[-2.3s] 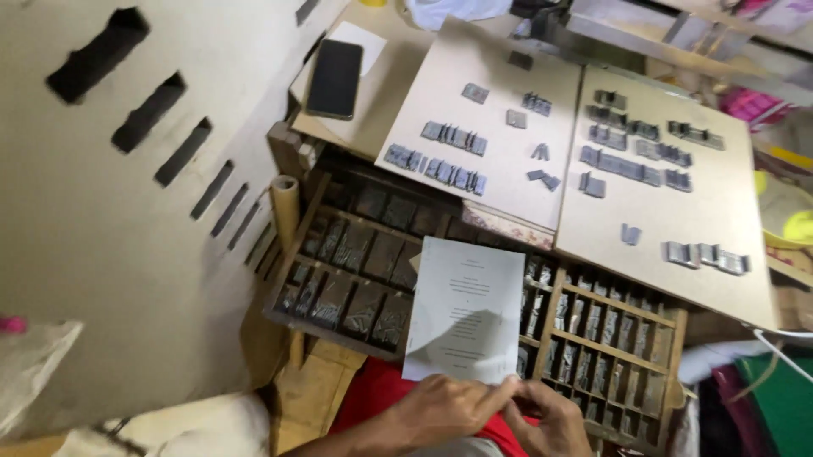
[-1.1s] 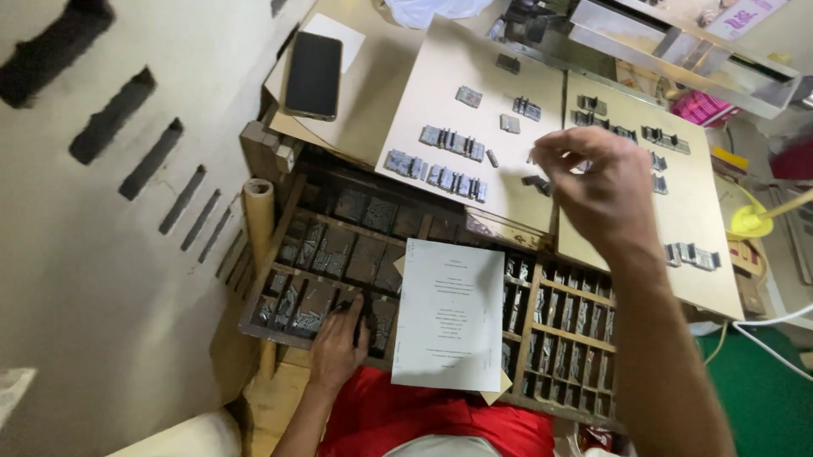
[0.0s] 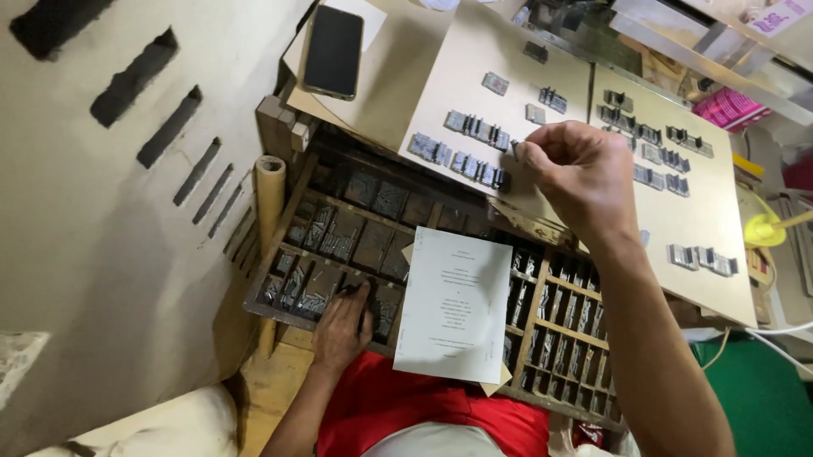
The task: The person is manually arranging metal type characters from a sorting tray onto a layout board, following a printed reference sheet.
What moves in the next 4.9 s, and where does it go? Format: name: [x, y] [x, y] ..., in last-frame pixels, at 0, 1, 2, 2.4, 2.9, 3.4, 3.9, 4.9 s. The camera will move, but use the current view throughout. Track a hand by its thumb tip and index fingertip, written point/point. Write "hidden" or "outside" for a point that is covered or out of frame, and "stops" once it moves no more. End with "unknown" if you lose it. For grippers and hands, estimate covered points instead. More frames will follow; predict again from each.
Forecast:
left hand: [365, 304]/[368, 285] [363, 308]/[368, 286] [364, 307]/[368, 288] [348, 266]/[353, 245] unknown
right hand: [523, 153]/[519, 150] [546, 156]/[544, 142] [503, 161]/[504, 140] [500, 158]/[497, 140] unknown

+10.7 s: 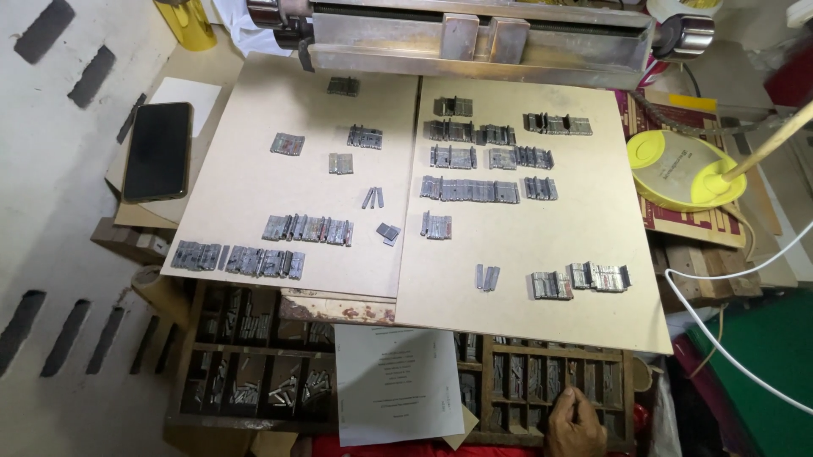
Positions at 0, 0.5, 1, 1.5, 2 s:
right hand: [570, 391]/[570, 391] [570, 391]/[570, 389] [568, 388]/[569, 384] [568, 386]/[569, 381] [573, 382]/[575, 371]

